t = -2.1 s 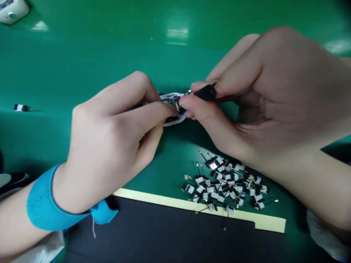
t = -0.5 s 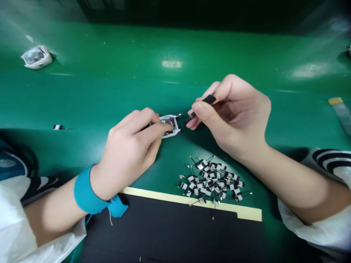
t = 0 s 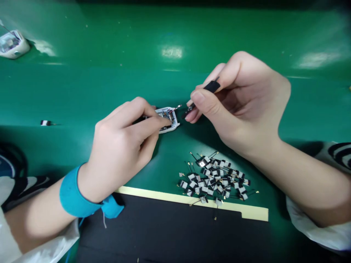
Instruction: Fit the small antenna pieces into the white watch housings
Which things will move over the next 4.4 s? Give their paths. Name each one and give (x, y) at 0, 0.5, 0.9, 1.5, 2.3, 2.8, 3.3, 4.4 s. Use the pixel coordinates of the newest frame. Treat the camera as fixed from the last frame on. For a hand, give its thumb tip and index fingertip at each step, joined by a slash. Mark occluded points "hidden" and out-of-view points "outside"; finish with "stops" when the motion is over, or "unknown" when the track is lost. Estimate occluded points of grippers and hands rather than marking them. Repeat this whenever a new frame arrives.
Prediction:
white watch housing: (165, 120) (165, 120) (166, 119) (166, 119) (167, 123) (165, 127) (168, 133) (167, 127)
black pry tool: (202, 96) (201, 97) (193, 104) (179, 117) hidden hidden hidden hidden
left hand: (161, 126)/(172, 124) (163, 127)/(173, 124) (163, 128)/(173, 125) (161, 126)/(166, 130) (155, 140)/(172, 91) (169, 144)/(171, 91) (173, 154)/(170, 98) (172, 149)/(164, 106)
right hand: (193, 101)/(226, 105) (194, 101)/(223, 107) (183, 114)/(207, 114) (174, 117)/(189, 129) (203, 106)/(205, 111) (176, 127)/(176, 131) (163, 128)/(168, 130) (170, 127)/(172, 126)

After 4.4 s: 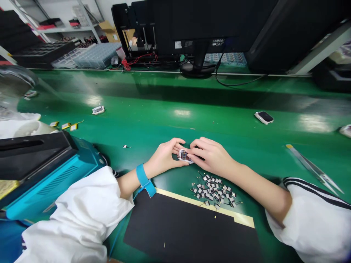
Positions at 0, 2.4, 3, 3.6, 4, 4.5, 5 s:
white watch housing: (185, 156) (149, 111) stops
white watch housing: (98, 110) hidden (180, 153) (184, 160) (177, 154) (185, 162) (186, 161)
small antenna piece: hidden hidden hidden hidden (170, 151) (178, 158) (186, 163)
left hand: (190, 165)/(186, 144) (134, 87)/(131, 80) (184, 167)/(182, 147) (223, 219)/(219, 215) (171, 153)/(173, 150) (178, 158)/(180, 156) (182, 166)/(187, 164)
right hand: (189, 154)/(189, 155) (216, 164)/(207, 163) (231, 238)/(216, 193) (243, 236)/(240, 220) (179, 155)/(179, 150) (188, 158)/(183, 155) (191, 171)/(187, 159)

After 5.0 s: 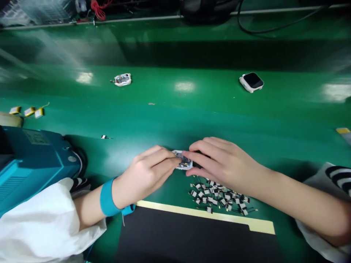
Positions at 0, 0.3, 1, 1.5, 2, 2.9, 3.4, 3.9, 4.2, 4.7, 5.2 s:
white watch housing: (182, 160) (178, 152) (181, 152) (183, 152) (183, 152) (180, 152) stops
black pry tool: hidden hidden hidden hidden hidden hidden (190, 156) (187, 159) (189, 157) (191, 155) (197, 149)
small antenna piece: (182, 162) (183, 154) (184, 153) (185, 153) (185, 154) (184, 154) hidden hidden hidden hidden hidden
left hand: (176, 167)/(183, 163) (176, 161)/(183, 156) (178, 159)/(182, 156) (180, 159)/(181, 156) (181, 159)/(181, 157) (178, 159)/(181, 155) (175, 159)/(176, 157) (176, 159)/(173, 160) (177, 158)/(173, 161) (178, 158)/(175, 159) (179, 157)/(179, 158)
right hand: (188, 173)/(185, 155) (185, 163)/(182, 146) (184, 162)/(180, 145) (185, 163)/(181, 145) (185, 162)/(181, 145) (206, 146)/(194, 143) (190, 159)/(186, 156) (187, 161)/(184, 162) (185, 161)/(188, 161) (185, 158)/(192, 161) (194, 149)/(201, 150)

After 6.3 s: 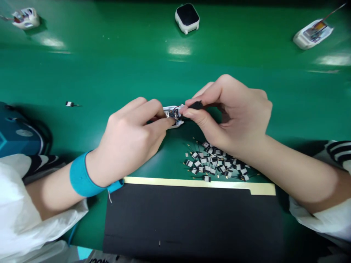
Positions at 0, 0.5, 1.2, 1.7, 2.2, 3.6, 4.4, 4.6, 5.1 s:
black pry tool: (191, 108) (188, 117) (205, 92) (206, 97) (205, 99) (202, 102) (191, 109) (188, 109) (187, 111)
left hand: (171, 125)/(168, 127) (169, 123)/(163, 130) (172, 125)/(171, 127) (170, 126)/(176, 121) (169, 125)/(174, 121) (170, 126)/(173, 124) (171, 125)/(166, 125) (170, 123)/(165, 126) (167, 121)/(163, 126)
right hand: (187, 111)/(201, 116) (179, 120)/(198, 125) (201, 92)/(220, 94) (200, 98)/(221, 104) (201, 98)/(216, 96) (197, 99)/(211, 99) (183, 113)/(202, 119) (182, 113)/(196, 122) (180, 114)/(194, 122)

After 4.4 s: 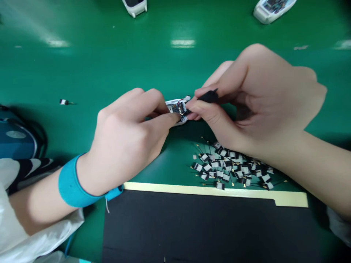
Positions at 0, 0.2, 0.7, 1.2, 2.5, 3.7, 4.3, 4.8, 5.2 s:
black pry tool: (202, 101) (199, 101) (196, 104) (196, 101) (222, 86) (226, 84) (224, 84) (222, 85) (221, 86)
left hand: (176, 122)/(170, 122) (175, 120)/(169, 123) (171, 117)/(166, 124) (171, 117)/(170, 123) (174, 122)/(183, 119) (176, 124)/(180, 120) (177, 124)/(181, 119) (174, 122)/(180, 121) (174, 121)/(178, 120)
right hand: (192, 106)/(218, 113) (190, 107)/(208, 118) (187, 108)/(205, 118) (182, 107)/(211, 110) (206, 96)/(248, 95) (215, 82)/(269, 87) (218, 80)/(247, 83) (217, 81)/(237, 74) (214, 84)/(236, 81)

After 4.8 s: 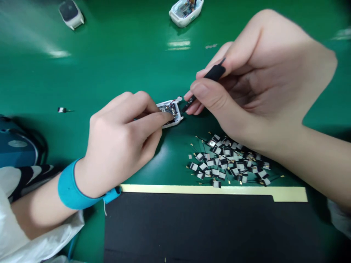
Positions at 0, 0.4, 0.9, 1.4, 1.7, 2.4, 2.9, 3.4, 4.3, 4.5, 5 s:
black pry tool: (204, 85) (204, 86) (203, 86) (202, 88) (188, 99) (180, 104) (177, 101) (203, 83) (200, 85) (193, 92) (180, 104)
right hand: (198, 82)/(217, 74) (196, 85)/(217, 81) (197, 84)/(234, 89) (193, 91)/(229, 92) (178, 110)/(204, 109) (175, 109)/(201, 112) (172, 107)/(199, 111) (192, 85)/(229, 90) (189, 89)/(225, 92) (181, 103)/(212, 101) (178, 105)/(194, 111)

